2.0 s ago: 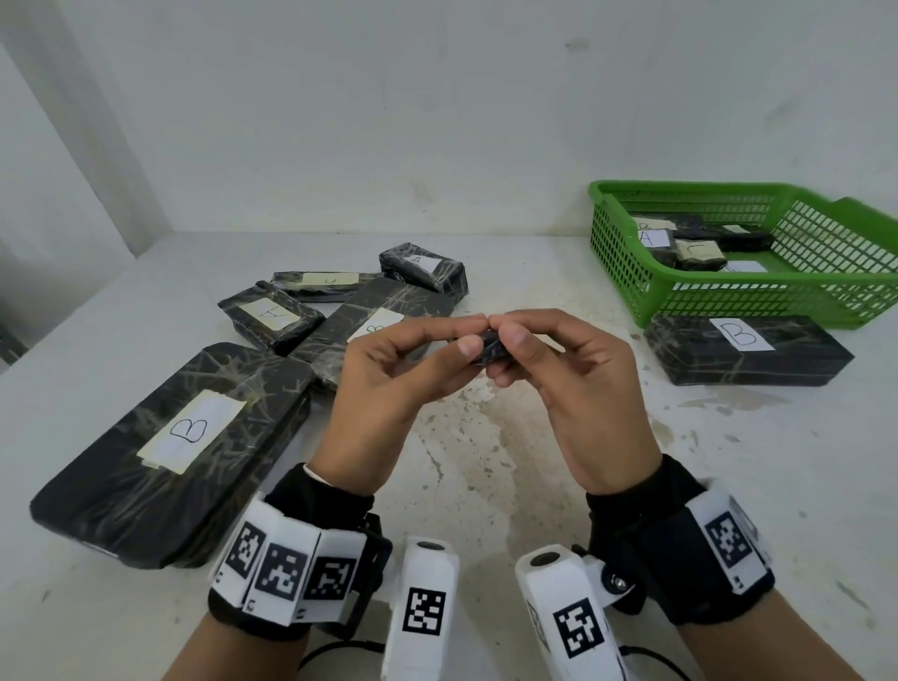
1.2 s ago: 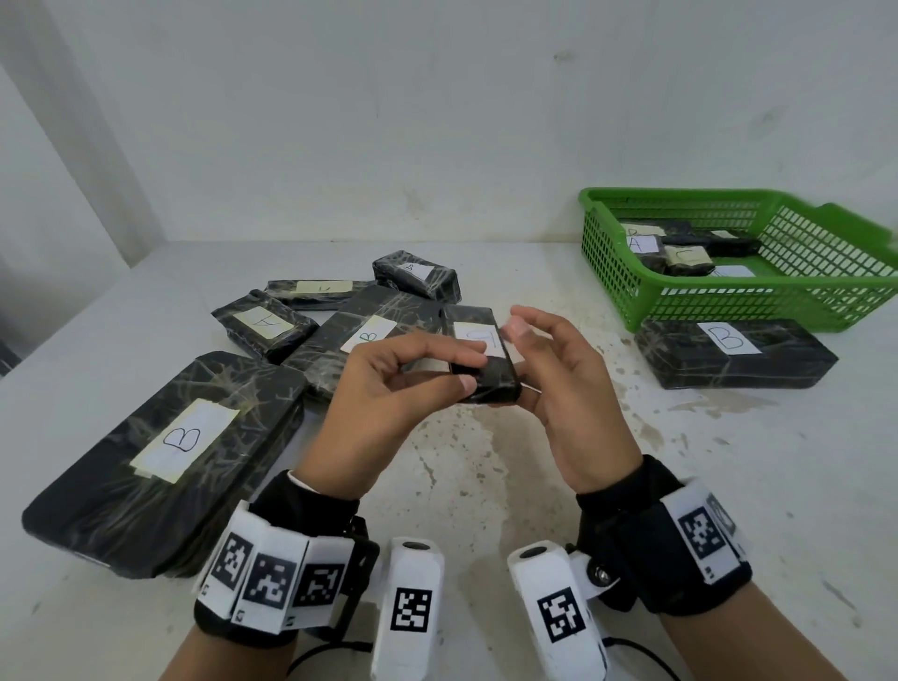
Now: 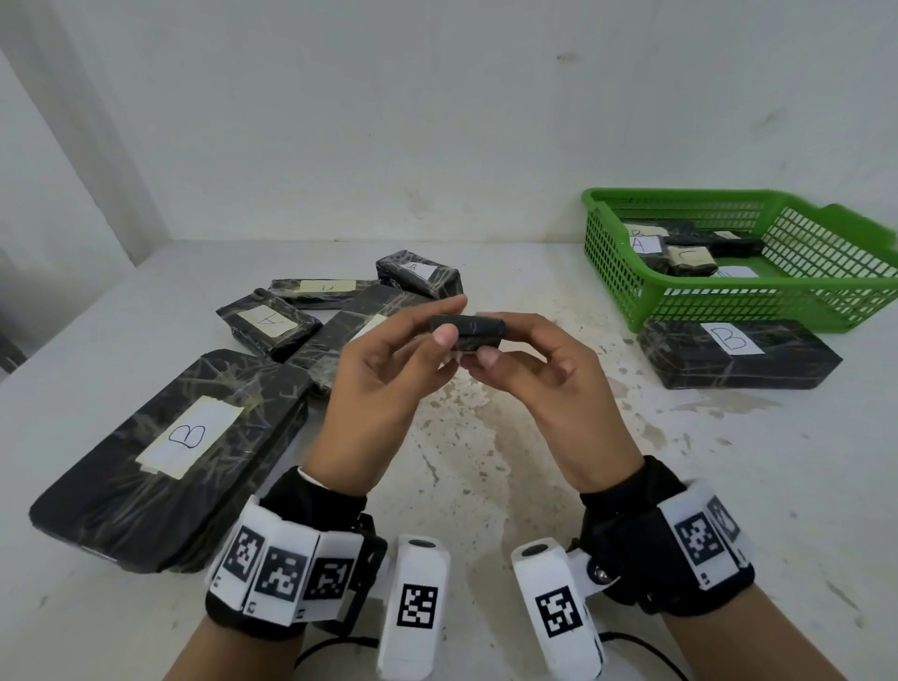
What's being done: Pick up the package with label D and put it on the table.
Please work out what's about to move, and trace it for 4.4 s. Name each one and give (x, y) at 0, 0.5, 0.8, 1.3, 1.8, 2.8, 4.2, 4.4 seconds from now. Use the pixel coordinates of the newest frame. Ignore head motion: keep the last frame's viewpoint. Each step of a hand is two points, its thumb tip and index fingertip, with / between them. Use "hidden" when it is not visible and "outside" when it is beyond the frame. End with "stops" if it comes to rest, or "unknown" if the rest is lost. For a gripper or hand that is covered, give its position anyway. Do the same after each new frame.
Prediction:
thin flat black package with white label: (467, 331) (480, 347) (483, 355) (485, 354) (483, 349) (580, 343) (782, 421) (754, 422)
left hand: (452, 330)/(463, 301) (449, 344)/(467, 328) (458, 341)/(476, 329) (467, 351)/(488, 333) (486, 365)/(488, 336) (478, 351)/(497, 346) (597, 385)/(613, 384) (480, 355)/(490, 350)
right hand: (486, 351)/(479, 321) (511, 332)/(477, 330) (498, 331)/(487, 340) (505, 335)/(489, 343) (507, 333)/(489, 326) (629, 329)/(636, 319) (790, 392)/(793, 383) (649, 373)/(644, 369)

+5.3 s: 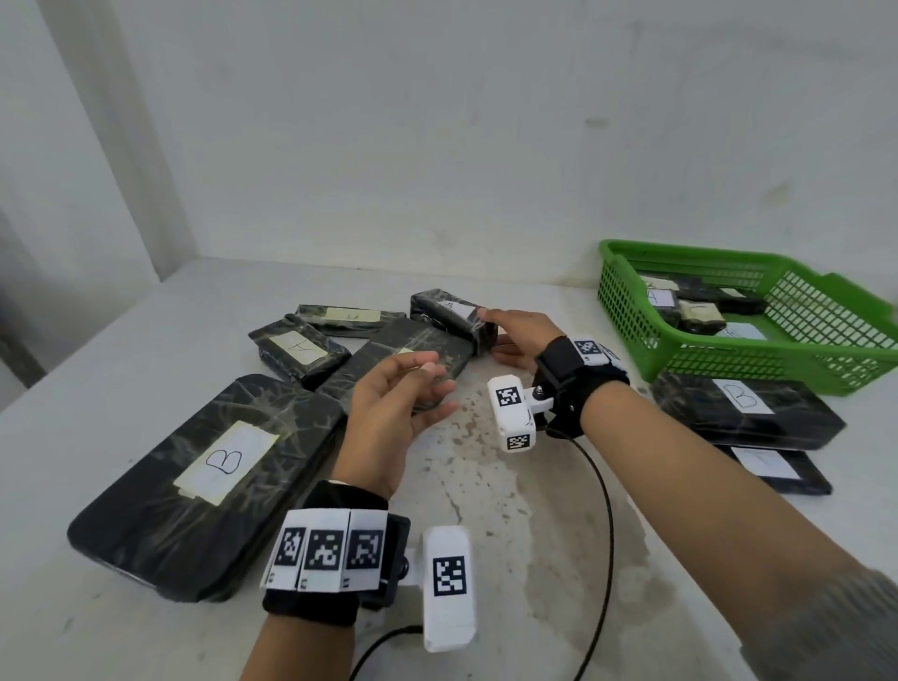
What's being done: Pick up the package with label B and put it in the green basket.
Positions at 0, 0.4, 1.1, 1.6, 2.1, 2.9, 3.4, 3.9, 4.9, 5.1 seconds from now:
small thick black package labelled B: (453, 317) (498, 323) (498, 389) (514, 404) (524, 407) (535, 417) (532, 399) (530, 382) stops
left hand: (430, 367)/(439, 359) (426, 355)/(432, 352) (453, 359)/(465, 345) (473, 368)/(479, 374) (498, 371)/(491, 363) (509, 383)/(500, 379) (501, 381)/(489, 359) (513, 384)/(493, 344) (484, 372)/(492, 347) (489, 367)/(490, 345)
right hand: (473, 313)/(483, 323) (539, 332)/(537, 337) (567, 375)/(539, 375) (562, 369)/(557, 395) (563, 384)/(565, 403) (552, 378)/(566, 418) (558, 395)/(564, 386) (567, 383)/(561, 352) (553, 379)/(563, 342) (558, 381)/(569, 331)

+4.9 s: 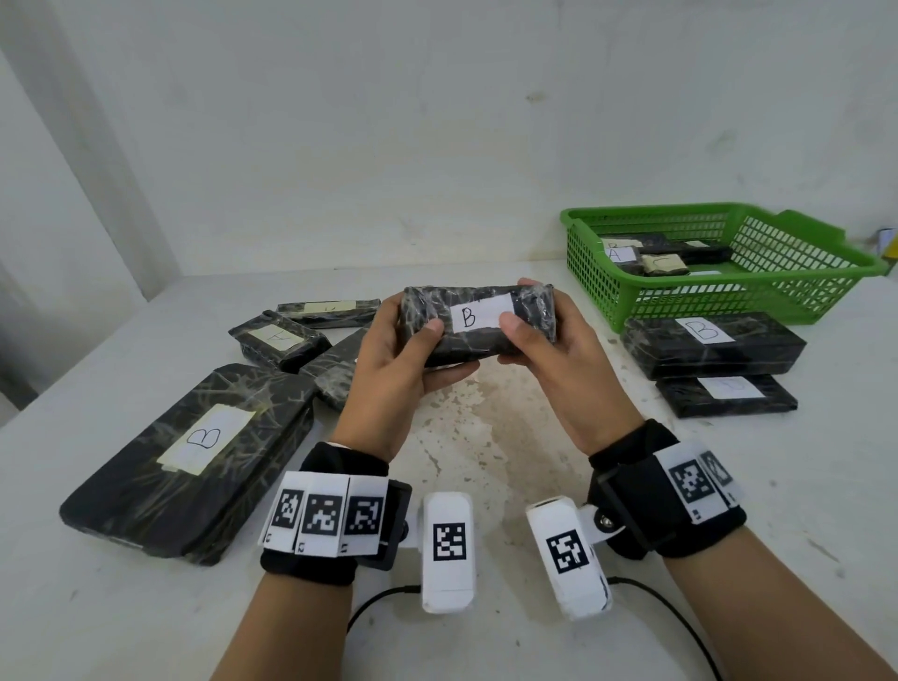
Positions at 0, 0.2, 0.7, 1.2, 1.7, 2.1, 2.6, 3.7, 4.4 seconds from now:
small thick black package labelled B: (478, 322) (478, 321) (480, 317) (490, 306) (484, 320) (480, 328) (478, 335) (475, 343) (469, 323)
left hand: (437, 322)/(442, 298) (439, 314)/(441, 298) (437, 316)/(445, 298) (442, 302)/(450, 292) (438, 313)/(447, 276) (436, 313)/(444, 322) (446, 306)/(448, 318) (451, 321)/(450, 323) (439, 313)/(444, 301)
right hand: (503, 321)/(512, 289) (508, 323)/(517, 279) (528, 301)/(518, 273) (541, 286)/(528, 281) (538, 297)/(518, 292) (541, 294)/(522, 304) (523, 304)/(535, 333) (497, 327)/(517, 338) (510, 317)/(507, 300)

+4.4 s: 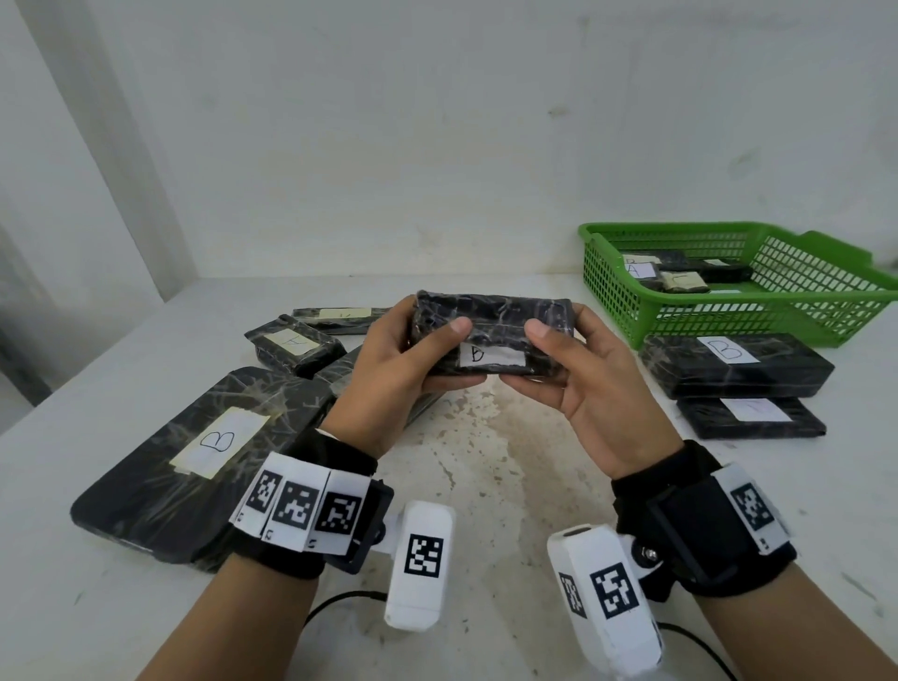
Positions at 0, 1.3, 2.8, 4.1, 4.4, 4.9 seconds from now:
small thick black package labelled B: (492, 334) (500, 344) (492, 354) (498, 351) (497, 335) (504, 335)
left hand: (463, 322)/(466, 311) (461, 324)/(464, 316) (455, 326)/(464, 335) (463, 337)/(468, 328) (456, 335)/(465, 308) (470, 338)/(470, 305)
right hand: (536, 329)/(531, 312) (543, 322)/(551, 335) (538, 327)/(520, 341) (527, 340)/(531, 339) (536, 336)/(530, 308) (525, 355)/(537, 313)

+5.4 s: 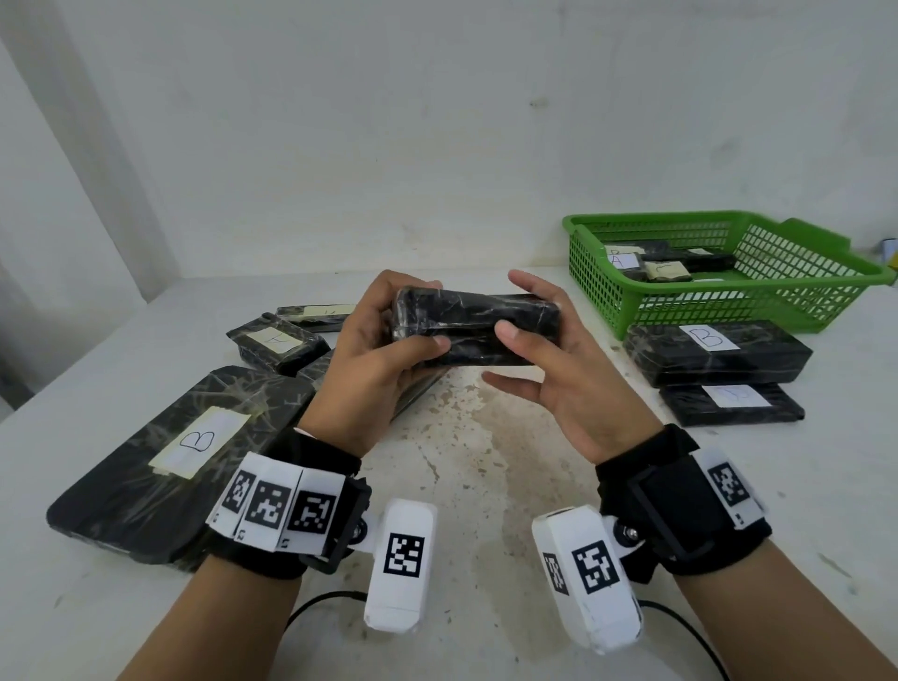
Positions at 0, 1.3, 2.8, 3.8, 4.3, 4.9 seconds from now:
small thick black package labelled B: (476, 326) (478, 341) (474, 338) (458, 340) (473, 331) (488, 334)
left hand: (444, 346)/(433, 307) (441, 312)/(451, 321) (450, 334)/(447, 320) (438, 335)/(421, 303) (483, 360)/(445, 280) (478, 337)/(480, 295)
right hand: (497, 325)/(507, 277) (510, 322)/(521, 337) (501, 350)/(504, 310) (538, 319)/(505, 308) (497, 335)/(492, 303) (514, 323)/(498, 325)

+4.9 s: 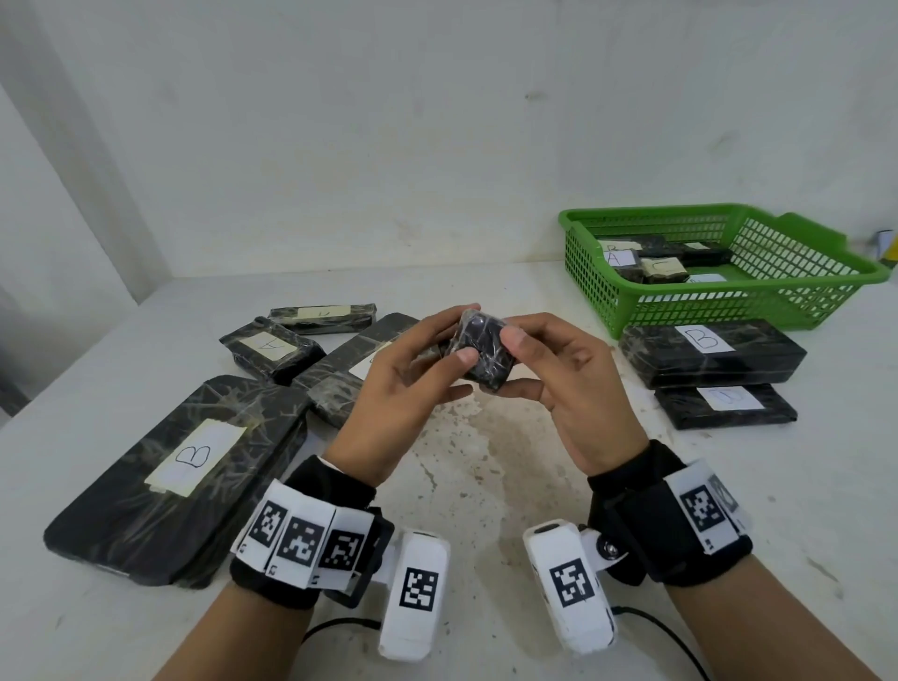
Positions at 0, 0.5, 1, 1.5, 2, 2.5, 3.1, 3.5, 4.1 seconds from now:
small thick black package labelled B: (484, 348) (493, 347) (479, 361) (478, 362) (475, 354) (496, 358) (477, 344) (483, 358) (489, 371)
left hand: (473, 352)/(475, 306) (464, 345)/(475, 313) (460, 337)/(475, 325) (470, 352)/(473, 329) (455, 360)/(465, 329) (474, 365)/(469, 327) (458, 345)/(465, 339) (460, 359)/(467, 356) (462, 349)/(472, 372)
right hand: (510, 338)/(493, 339) (504, 344)/(503, 343) (478, 376)/(496, 358) (463, 386)/(488, 362) (534, 309)/(515, 319) (501, 355)/(523, 291) (498, 342)/(489, 313) (497, 348)/(491, 341) (501, 338)/(500, 361)

